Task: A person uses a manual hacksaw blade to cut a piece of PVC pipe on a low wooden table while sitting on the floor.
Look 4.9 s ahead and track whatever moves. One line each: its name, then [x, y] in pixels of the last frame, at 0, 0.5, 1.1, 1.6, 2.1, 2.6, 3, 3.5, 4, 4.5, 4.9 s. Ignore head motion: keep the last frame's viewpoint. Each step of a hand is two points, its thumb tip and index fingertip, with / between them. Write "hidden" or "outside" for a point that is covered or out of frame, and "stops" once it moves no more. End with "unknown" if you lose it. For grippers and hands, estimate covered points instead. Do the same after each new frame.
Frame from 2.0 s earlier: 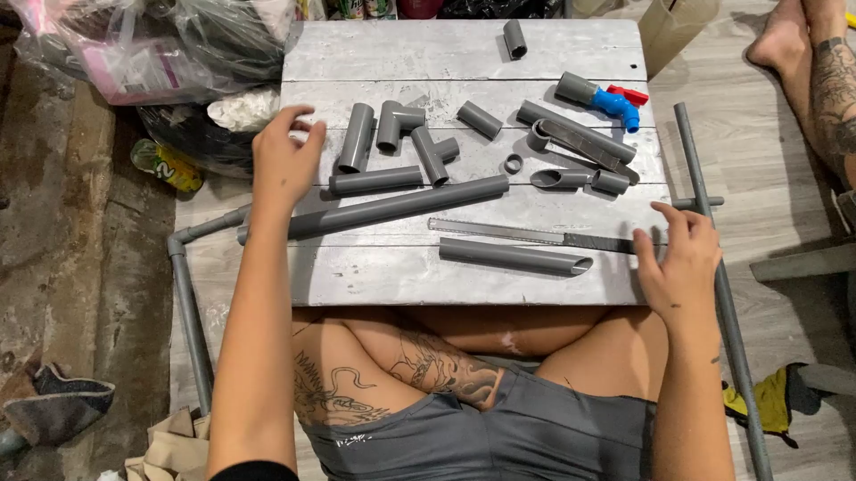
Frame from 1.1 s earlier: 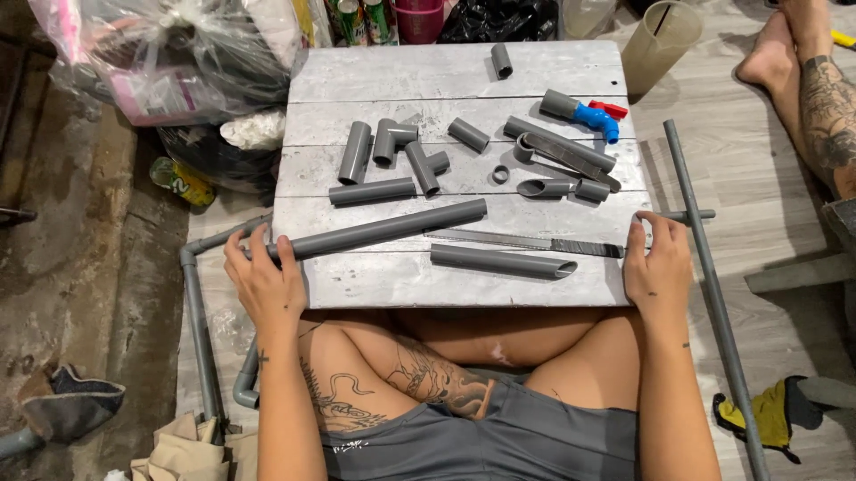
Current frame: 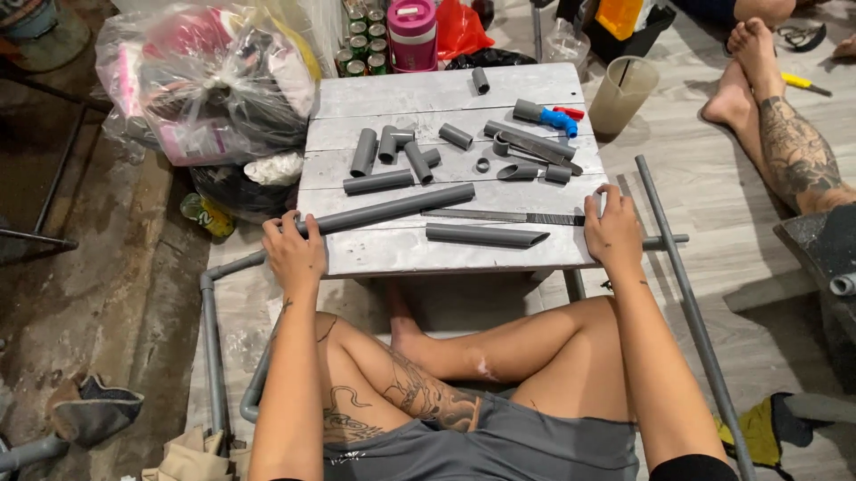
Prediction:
low white wooden table: [451, 163] [450, 165] [451, 165] [451, 166] [446, 168] [450, 167] [450, 174] [450, 188] [440, 214] [435, 199] [439, 192]
long grey PVC pipe: [377, 214] [379, 213] [382, 210] [382, 210] [378, 207] [373, 209] [372, 212] [370, 230] [362, 263] stops
left hand: [307, 218]/[297, 218] [307, 220]/[294, 221] [307, 218]/[295, 219] [306, 219]/[296, 220] [301, 221]/[293, 223] [294, 214]/[273, 213] [295, 213]/[276, 217] [291, 230]/[273, 234] [279, 268]/[262, 273] [277, 262]/[259, 269] [279, 257]/[262, 262]
right hand: [589, 197]/[600, 193] [586, 200]/[600, 195] [590, 199]/[600, 195] [589, 199]/[600, 194] [588, 198]/[600, 195] [588, 201]/[600, 196] [586, 216]/[602, 209] [588, 234]/[605, 227] [582, 265]/[601, 255] [580, 249]/[600, 238] [580, 245]/[600, 232]

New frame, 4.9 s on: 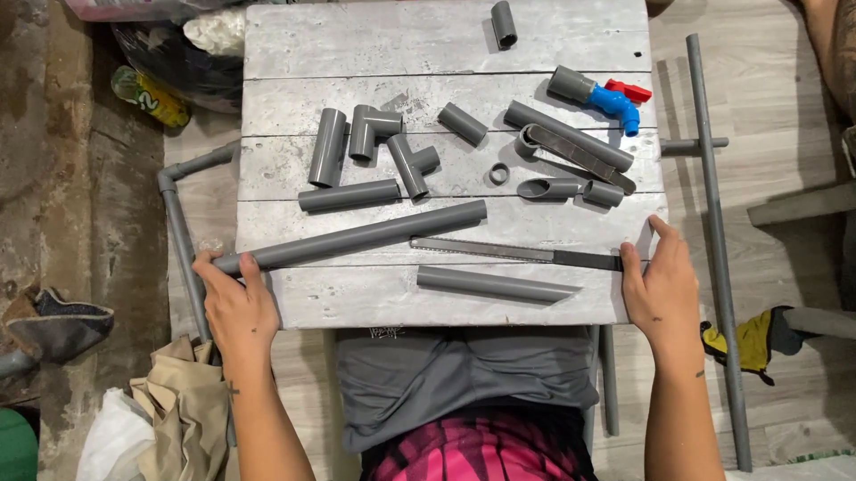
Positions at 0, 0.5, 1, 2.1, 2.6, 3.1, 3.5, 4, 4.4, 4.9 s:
hacksaw blade with black handle: [523, 254] [523, 254] [523, 254] [523, 254] [523, 254] [521, 260] [528, 260] [532, 263] [571, 255] [557, 266]
left hand: [238, 257]/[217, 257] [240, 261]/[218, 261] [238, 263]/[217, 266] [388, 286]/[375, 250] [435, 289]/[431, 266] [436, 288]/[429, 265] [434, 285]/[426, 265] [436, 284]/[429, 264] [442, 283]/[435, 268] [444, 280]/[451, 264]
right hand: [627, 242]/[652, 219] [633, 251]/[659, 226] [637, 251]/[661, 230] [525, 307]/[525, 284] [528, 294]/[527, 279] [573, 265]/[574, 245] [586, 277]/[590, 262] [599, 287]/[596, 281] [620, 297]/[634, 283] [603, 308]/[612, 299]

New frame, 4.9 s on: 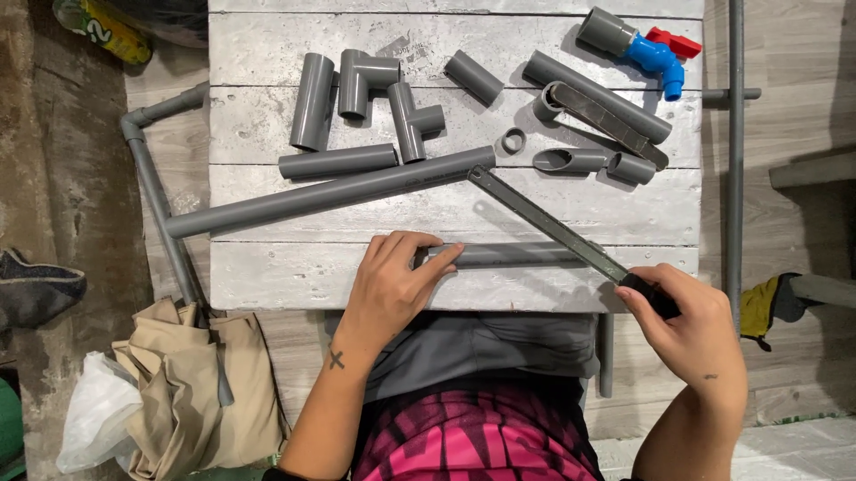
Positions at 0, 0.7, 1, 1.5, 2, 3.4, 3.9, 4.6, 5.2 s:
grey PVC pipe with slanted end: [508, 255] [509, 229] [512, 218] [507, 217] [504, 217] [502, 216] stops
hacksaw blade with black handle: [572, 242] [544, 239] [500, 274] [502, 276] [499, 275] [493, 272] stops
left hand: [452, 262]/[460, 246] [456, 259]/[444, 238] [459, 257]/[443, 238] [460, 258]/[442, 247] [456, 259]/[439, 254] [461, 260]/[443, 245] stops
right hand: [622, 292]/[632, 282] [584, 305]/[582, 289] [550, 323]/[554, 323] [548, 328]/[558, 325] [544, 325]/[555, 326] [544, 327]/[554, 338] [540, 323]/[554, 337] [542, 324]/[559, 334] [544, 322]/[562, 332]

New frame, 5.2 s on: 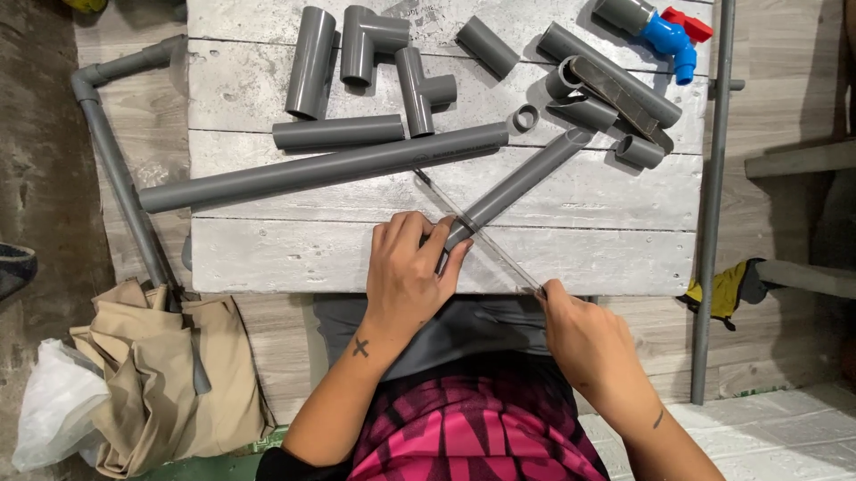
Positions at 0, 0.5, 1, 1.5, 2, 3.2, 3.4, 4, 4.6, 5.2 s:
hacksaw blade with black handle: [495, 250] [494, 247] [494, 247] [496, 248] [491, 240] [480, 237] [484, 239] [479, 235] [476, 234] [469, 233]
right hand: [545, 305]/[562, 315] [547, 302]/[564, 314] [546, 302]/[564, 315] [547, 306]/[567, 296] [548, 299]/[542, 273] [539, 289]/[529, 267] [539, 294]/[531, 270] [535, 287]/[528, 268] [531, 283]/[525, 266] [526, 279]/[518, 265]

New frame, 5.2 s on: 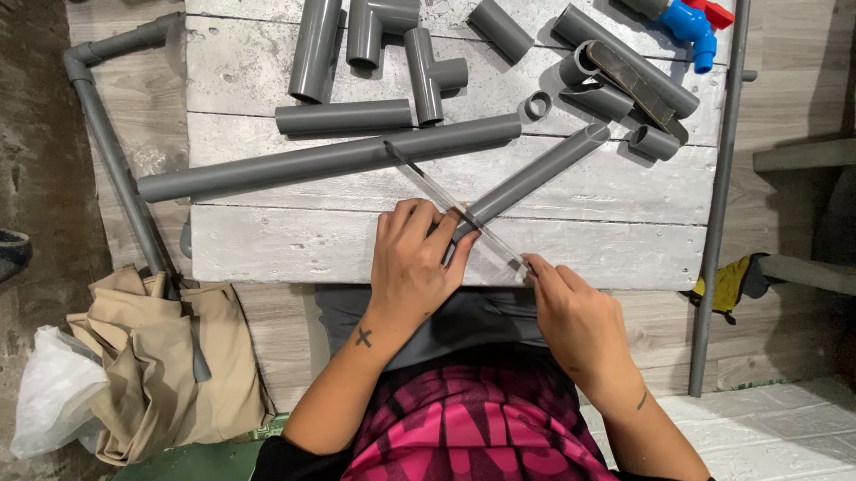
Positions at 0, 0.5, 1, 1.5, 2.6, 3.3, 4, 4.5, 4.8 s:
grey PVC pipe with slanted end: [519, 184] [520, 190] [521, 196] [526, 200] stops
hacksaw blade with black handle: [477, 226] [478, 229] [498, 250] [498, 266] [493, 261] [487, 251] stops
left hand: [472, 233]/[457, 219] [472, 239]/[455, 228] [478, 246]/[457, 236] [482, 255]/[467, 245] stops
right hand: [535, 274]/[527, 259] [540, 280]/[532, 259] [555, 305]/[563, 286] [565, 310]/[555, 293] [565, 311]/[546, 284] [558, 304]/[543, 281] stops

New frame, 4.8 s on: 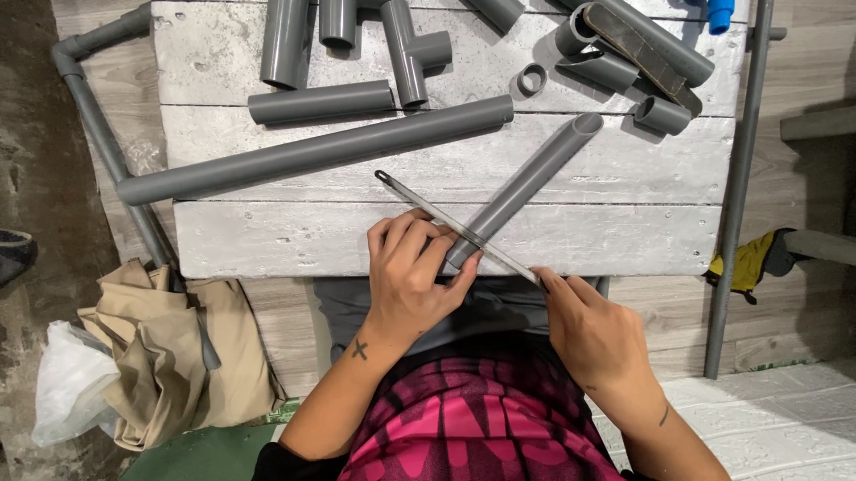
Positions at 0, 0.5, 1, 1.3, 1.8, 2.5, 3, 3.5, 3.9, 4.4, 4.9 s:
left hand: [475, 249]/[455, 242] [477, 251]/[453, 247] [476, 250]/[452, 248] [475, 251]/[453, 245] [476, 250]/[452, 246] [478, 248]/[453, 239] [477, 244]/[470, 223] [475, 242]/[475, 224] stops

